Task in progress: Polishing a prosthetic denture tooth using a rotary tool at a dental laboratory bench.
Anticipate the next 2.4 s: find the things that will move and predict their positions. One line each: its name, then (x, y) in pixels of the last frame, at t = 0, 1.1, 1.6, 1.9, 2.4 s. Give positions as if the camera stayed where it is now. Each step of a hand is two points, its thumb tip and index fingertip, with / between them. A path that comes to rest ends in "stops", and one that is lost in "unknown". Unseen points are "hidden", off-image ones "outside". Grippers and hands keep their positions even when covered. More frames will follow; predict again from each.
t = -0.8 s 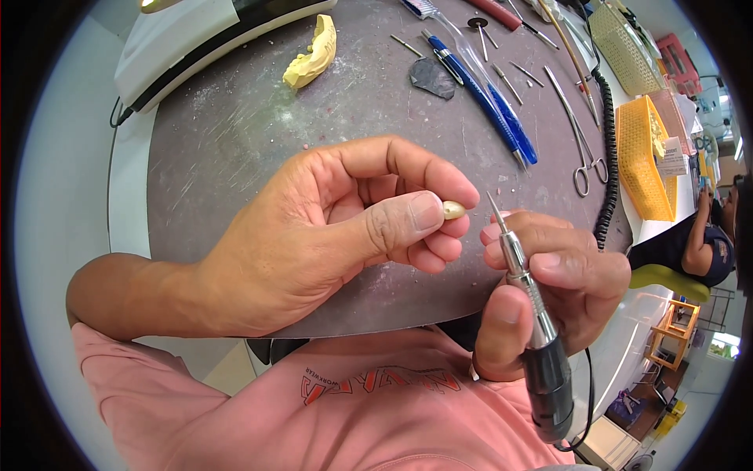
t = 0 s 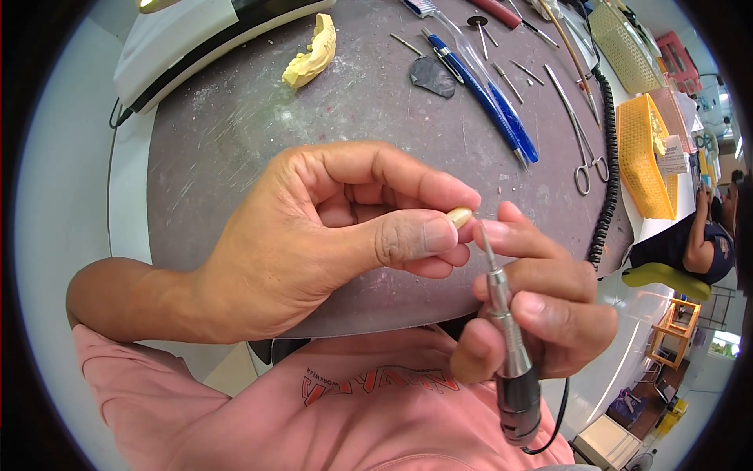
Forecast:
silver and black rotary handpiece: (511, 345) (518, 336) stops
right hand: (459, 342)/(534, 291) (463, 335)/(525, 278) (460, 334)/(524, 272) stops

